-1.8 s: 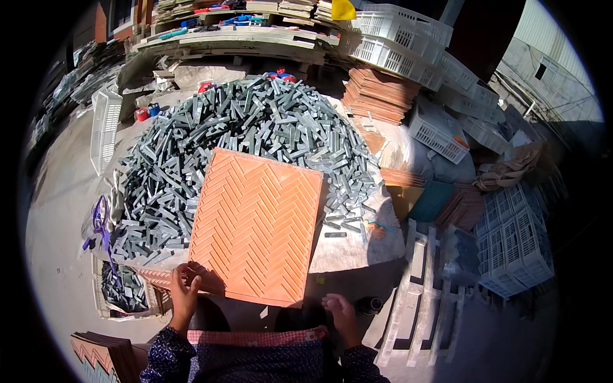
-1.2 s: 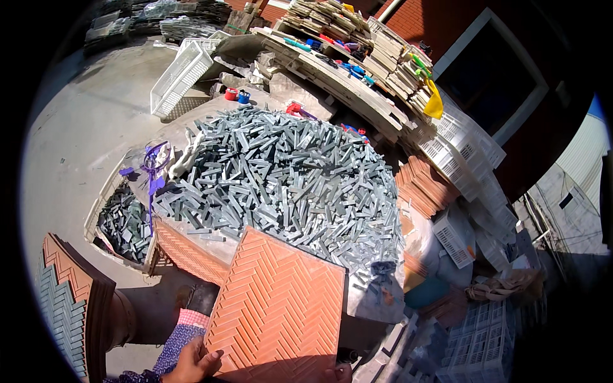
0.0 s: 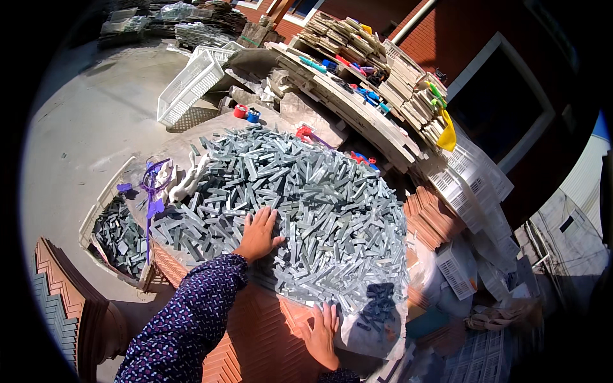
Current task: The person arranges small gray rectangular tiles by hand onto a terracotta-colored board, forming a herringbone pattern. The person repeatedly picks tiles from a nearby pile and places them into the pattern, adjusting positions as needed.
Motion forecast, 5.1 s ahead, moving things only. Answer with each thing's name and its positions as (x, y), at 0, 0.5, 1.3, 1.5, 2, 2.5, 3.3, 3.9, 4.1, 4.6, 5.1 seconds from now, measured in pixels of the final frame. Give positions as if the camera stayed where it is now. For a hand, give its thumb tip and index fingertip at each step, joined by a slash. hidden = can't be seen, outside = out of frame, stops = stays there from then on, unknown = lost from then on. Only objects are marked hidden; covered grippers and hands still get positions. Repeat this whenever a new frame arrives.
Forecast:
scooped bunch of gray tiles: hidden (299, 242) (299, 247) (296, 252) (293, 265) (289, 273) (292, 303) (282, 313) (283, 326) (277, 326) (276, 331)
left hand: (283, 238)/(273, 212) (287, 244)/(283, 223) (289, 242)/(279, 222) (294, 250)/(289, 234) (280, 250)/(273, 233) (275, 262)/(270, 249) (285, 304)/(285, 297) (281, 313)/(275, 302) (265, 349)/(264, 331) (279, 306)/(278, 279) (246, 365)/(251, 338)
right hand: (297, 324)/(316, 306) (317, 226)/(336, 214) (314, 234)/(322, 225) (301, 241)/(309, 232) (307, 243)/(318, 232) (306, 258)/(314, 245) (294, 300)/(301, 291) (284, 308)/(293, 297) (272, 345)/(279, 330) (280, 318)/(289, 298) (276, 371)/(285, 352)

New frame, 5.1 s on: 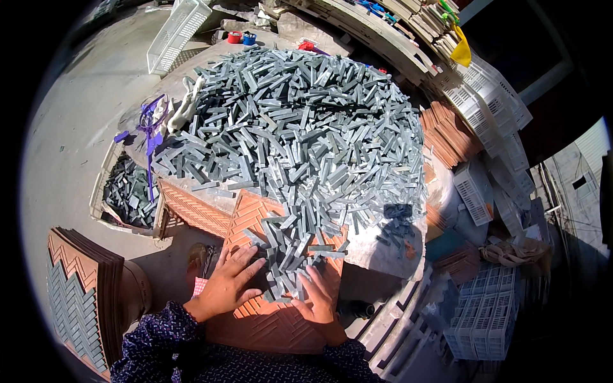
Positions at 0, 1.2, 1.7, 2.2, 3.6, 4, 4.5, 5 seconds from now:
scooped bunch of gray tiles: (287, 249) (284, 243) (275, 245) (275, 244) (280, 245) stops
gray rectangular tile: hidden hidden (233, 288) (230, 283) (231, 290) (224, 286) (229, 282) (216, 279)
handful of gray tiles: hidden hidden hidden hidden (344, 150) (347, 143) (370, 163) (391, 176)
left hand: (260, 293)/(262, 261) (234, 296)/(236, 284) (245, 288)/(250, 283) (235, 288)/(243, 278) (233, 292)/(242, 292) (225, 283)/(238, 289) (227, 280)/(237, 286) (220, 278)/(227, 281)
right hand: (292, 297)/(299, 273) (285, 263)/(284, 254) (277, 261)/(285, 241) (267, 279)/(269, 255) (339, 157)/(346, 149) (340, 148)/(343, 146) (358, 162)/(363, 164) (405, 160)/(396, 162)

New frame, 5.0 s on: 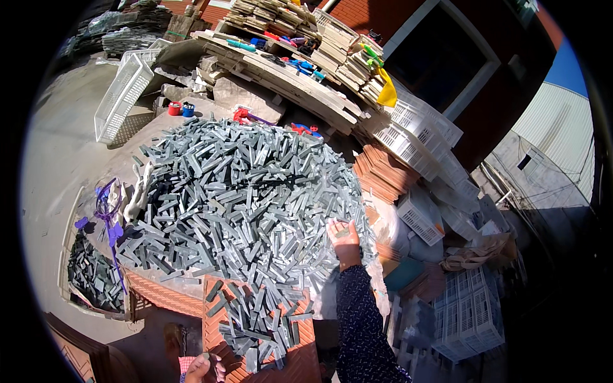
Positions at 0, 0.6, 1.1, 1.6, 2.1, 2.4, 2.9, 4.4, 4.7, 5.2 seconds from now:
gray rectangular tile: (205, 358) (204, 359) (201, 359) (200, 358) (227, 355) hidden hidden hidden hidden hidden
handful of gray tiles: (341, 233) (349, 226) (332, 272) (337, 285) (305, 299) (254, 334) (259, 342) (245, 371) (236, 362) (198, 348)
gray rectangular tile: hidden hidden hidden hidden hidden hidden hidden (245, 247) (233, 202) (228, 302)
left hand: (209, 357)/(216, 359) (209, 360)/(215, 358) (204, 362)/(212, 358) (203, 359)/(209, 358) (224, 356)/(237, 353) (230, 335)/(246, 325) (249, 349)/(252, 337) (247, 356)/(249, 366) (237, 358)/(248, 340) (196, 350)/(202, 313)
right hand: (351, 216)/(343, 219) (342, 224)/(353, 221) (327, 273)/(329, 270) (330, 280)/(328, 278) (324, 279)/(297, 281) (271, 320)/(245, 314) (277, 331)/(257, 326) (240, 249)/(240, 240) (231, 214)/(236, 209) (233, 311)/(239, 307)

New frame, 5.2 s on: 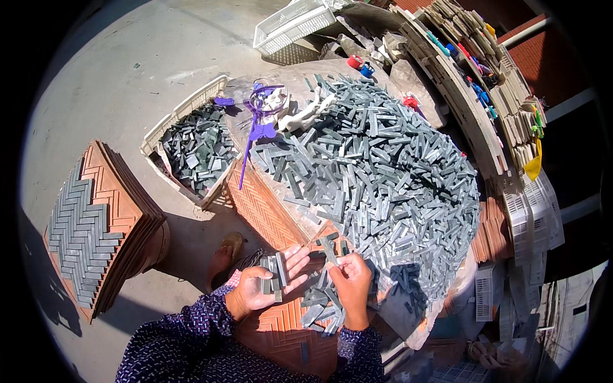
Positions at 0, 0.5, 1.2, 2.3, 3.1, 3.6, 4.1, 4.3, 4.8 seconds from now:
scooped bunch of gray tiles: (326, 292) (326, 292) (326, 292) (336, 278) (329, 280) stops
handful of gray tiles: (274, 274) (260, 268) hidden hidden hidden hidden hidden hidden hidden
gray rectangular tile: (329, 252) (307, 305) (324, 322) hidden hidden hidden hidden hidden hidden
gray rectangular tile: hidden hidden hidden hidden (279, 301) (287, 313) hidden hidden hidden
left hand: (274, 276)/(300, 247) (252, 258)/(277, 240) (185, 187)/(199, 189) (297, 307)/(310, 293) (262, 306)/(277, 299) (284, 325)/(292, 315) (200, 163)/(213, 160) (231, 210)/(239, 209) (278, 304)/(283, 297)
right hand: (328, 262)/(336, 262) (306, 302)/(308, 294) (327, 314)/(327, 309) (325, 321)/(342, 312) (333, 336)/(338, 330) (331, 341)/(332, 335) (331, 326)/(339, 318) (313, 289)/(332, 271) (325, 332)/(334, 322)

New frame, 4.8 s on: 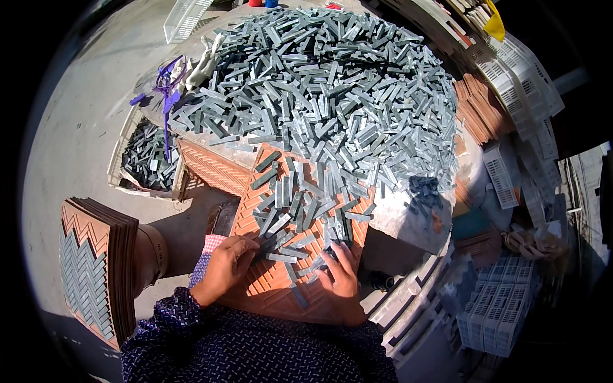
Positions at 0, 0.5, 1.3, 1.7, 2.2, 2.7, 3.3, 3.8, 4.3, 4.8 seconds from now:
scooped bunch of gray tiles: (303, 209) (302, 212) (301, 199) (305, 192) (298, 196) stops
gray rectangular tile: hidden hidden hidden (329, 259) (329, 259) (326, 257) (335, 261) (322, 308) (319, 306) (316, 309)
gray rectangular tile: hidden hidden hidden hidden hidden hidden (263, 256) (273, 278) (293, 302) (294, 303)
left hand: (251, 254)/(253, 245) (258, 255)/(259, 241) (290, 205)/(308, 181) (283, 229)/(294, 206) (226, 251)/(229, 240) (244, 270)/(247, 254) (262, 265)/(258, 252) (267, 286)/(268, 274) (287, 309)/(287, 298) (287, 309)/(289, 297)
right hand: (320, 268)/(323, 254) (308, 259)/(323, 243) (313, 211)/(324, 189) (352, 215)/(363, 196) (331, 285)/(345, 274) (331, 263)/(333, 253) (330, 272)/(336, 264) (320, 316)/(325, 309) (317, 312)/(322, 305) (305, 307)/(308, 297)

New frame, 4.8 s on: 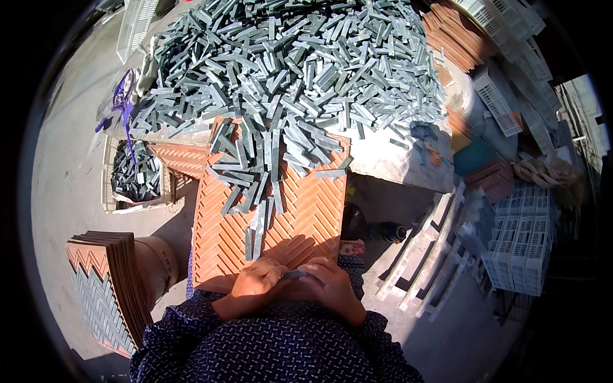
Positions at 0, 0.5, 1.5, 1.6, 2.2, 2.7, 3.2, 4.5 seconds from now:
gray rectangular tile: (249, 244) (249, 244) (275, 266) (275, 269) (280, 268) (274, 268) (272, 262) (253, 265)
gray rectangular tile: hidden hidden (249, 240) (249, 240) (249, 240) (249, 240) (248, 243) (218, 241)
left hand: (286, 283)/(285, 269) (267, 282)/(277, 269) (262, 271)/(266, 262) (264, 273)/(268, 263) (253, 258)/(255, 251) (251, 258)/(251, 252) (255, 259)/(248, 243) (218, 252)/(214, 242)
right hand: (304, 278)/(305, 266) (315, 266)/(318, 261) (295, 274)/(296, 258) (291, 276)/(289, 261) (282, 280)/(288, 267) (283, 277)/(288, 271) (278, 273)/(279, 264) (264, 260)/(258, 256)

